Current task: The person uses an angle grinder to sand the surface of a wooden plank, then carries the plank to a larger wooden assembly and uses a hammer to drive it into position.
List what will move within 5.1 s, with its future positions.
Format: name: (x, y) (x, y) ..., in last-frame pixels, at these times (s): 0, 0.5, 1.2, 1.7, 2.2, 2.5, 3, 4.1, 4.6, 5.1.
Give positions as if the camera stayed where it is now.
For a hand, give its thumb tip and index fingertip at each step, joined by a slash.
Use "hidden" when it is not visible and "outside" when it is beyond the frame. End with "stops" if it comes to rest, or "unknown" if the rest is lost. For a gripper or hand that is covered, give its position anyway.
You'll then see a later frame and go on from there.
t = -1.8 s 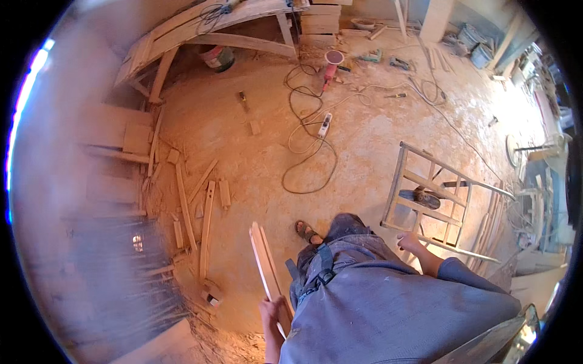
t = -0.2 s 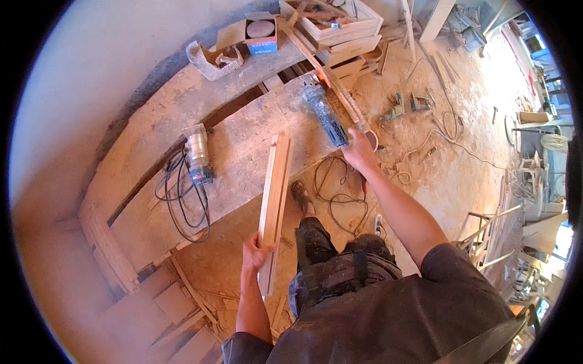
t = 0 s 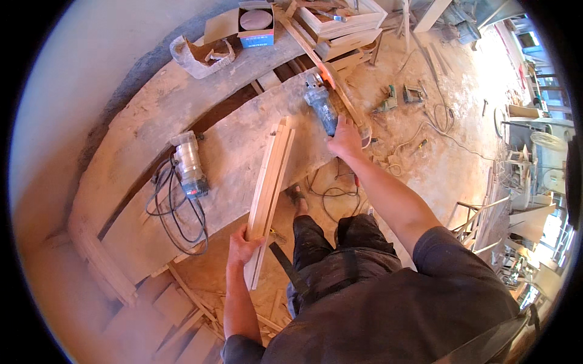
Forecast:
grooved light wooden plank: (268, 198) (295, 161) (307, 133) stops
grey angle grinder with orange disc: (323, 106) (381, 128) (452, 138) (394, 111) (393, 88) (422, 92) (448, 129) (368, 199) (352, 195) (361, 193)
left hand: (263, 240)/(257, 230) (271, 210)/(267, 195) (421, 183)/(415, 182) (402, 122)/(407, 125) (389, 118)/(396, 136) (399, 122)/(404, 143) (402, 146)/(394, 157) (356, 207)/(352, 205) (349, 204)/(345, 201) (356, 202)/(352, 200)
right hand: (332, 138)/(342, 121) (368, 187)/(377, 167) (427, 198)/(410, 185) (415, 153)/(396, 149) (400, 157)/(385, 154) (413, 158)/(398, 154) (406, 176)/(385, 159) (365, 228)/(365, 232) (366, 224)/(364, 227) (368, 222)/(370, 225)

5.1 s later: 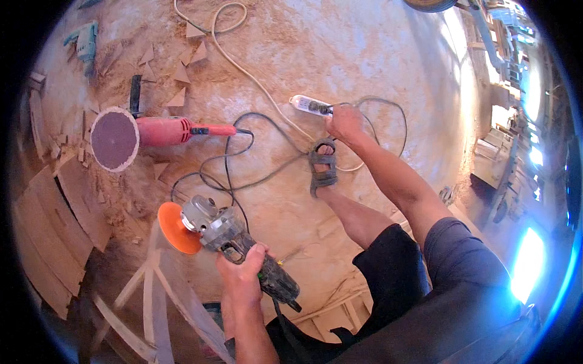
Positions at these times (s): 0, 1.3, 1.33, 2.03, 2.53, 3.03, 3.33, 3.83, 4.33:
grey angle grinder with orange disc: (233, 246) outside hidden hidden hidden hidden hidden hidden hidden
right hand: (327, 116)/(334, 111) outside outside unknown

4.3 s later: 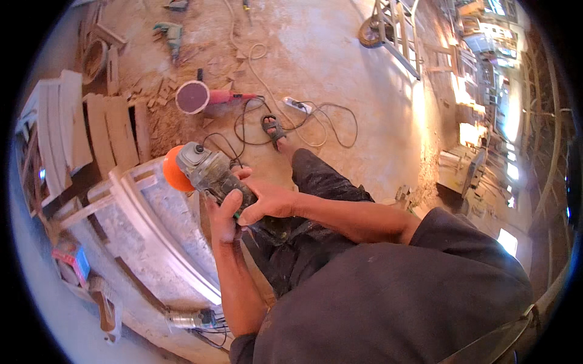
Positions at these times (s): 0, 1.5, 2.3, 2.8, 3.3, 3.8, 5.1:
grooved light wooden plank: (159, 241) (159, 241) (159, 241) (159, 241) (169, 248) (174, 246) (173, 248)
grey angle grinder with orange disc: (220, 184) (209, 160) (184, 212) (191, 145) (147, 136) (154, 147) (150, 149)
left hand: (236, 192)/(234, 169) (216, 155)/(223, 157) (190, 200)/(202, 194) (210, 148)/(204, 139) (170, 217)/(140, 219) (178, 211)/(144, 211) (177, 213)/(144, 212)
right hand: (243, 219)/(228, 192) (321, 174)/(328, 182) (285, 152)/(278, 139) (239, 176)/(221, 161) (178, 157)/(165, 139) (185, 164)/(170, 146) (180, 168)/(167, 149)

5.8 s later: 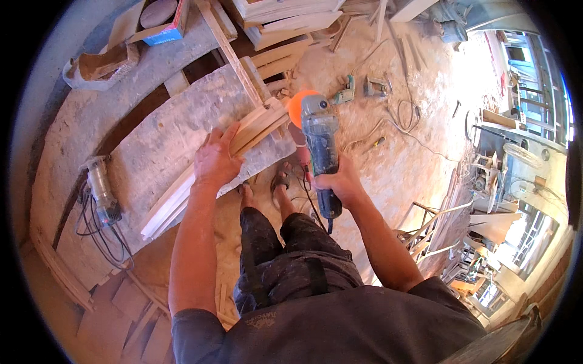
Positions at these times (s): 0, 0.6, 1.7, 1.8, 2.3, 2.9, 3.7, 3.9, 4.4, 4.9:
grooved light wooden plank: (210, 166) (206, 164) (207, 163) (207, 163) (211, 168) (211, 172) (207, 165) (209, 167) (202, 158) (201, 157)
grey angle grinder with orange disc: (321, 148) (319, 138) (319, 133) (318, 134) (327, 134) (324, 157) (342, 162) (341, 161) (318, 146) (316, 146)
left hand: (241, 161)/(235, 125) (231, 162)/(229, 129) (232, 164)/(228, 128) (232, 164)/(228, 129) (235, 161)/(227, 132) (236, 162)/(233, 140) (233, 157)/(227, 145) (238, 161)/(233, 138) (233, 152)/(228, 127) (234, 153)/(228, 129)
right hand: (314, 180)/(315, 160) (318, 171)/(318, 147) (321, 166)/(319, 143) (320, 166)/(318, 144) (326, 162)/(323, 144) (320, 185)/(323, 166) (337, 192)/(337, 169) (335, 191)/(335, 169) (314, 178)/(316, 157) (307, 175)/(309, 157)

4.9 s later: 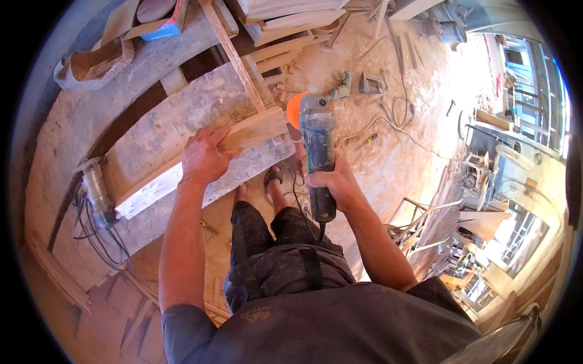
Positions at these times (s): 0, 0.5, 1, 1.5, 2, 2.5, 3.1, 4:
grey angle grinder with orange disc: (318, 151) (314, 153) (325, 158) (318, 143) (321, 137) (324, 126) (316, 133) (335, 169)
right hand: (309, 180)/(310, 161) (305, 181)/(307, 161) (317, 189)/(319, 166) (318, 178)/(314, 149) (324, 171)/(320, 144) (324, 155)/(320, 129) (316, 162)/(314, 139) (328, 193)/(331, 172)

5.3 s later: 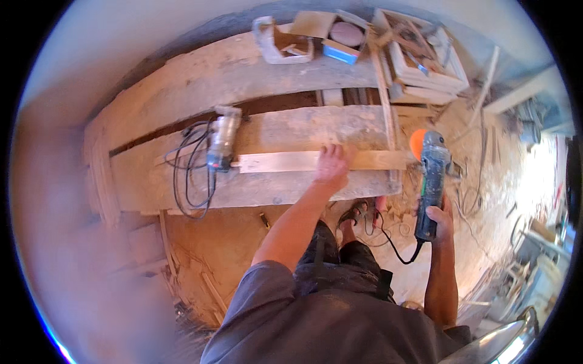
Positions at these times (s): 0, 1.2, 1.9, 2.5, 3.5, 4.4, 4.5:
grooved light wooden plank: (321, 161) (312, 338) (285, 356) outside outside outside outside
grey angle grinder with orange disc: (432, 180) (370, 136) hidden hidden hidden hidden hidden
left hand: (340, 169)/(350, 143) (303, 338)/(311, 331) (290, 362)/(286, 350) outside/(315, 361) outside outside outside
right hand: (429, 208)/(428, 187) (379, 168)/(371, 145) (298, 247)/(294, 241) (253, 302)/(251, 296) outside/(270, 361) outside outside

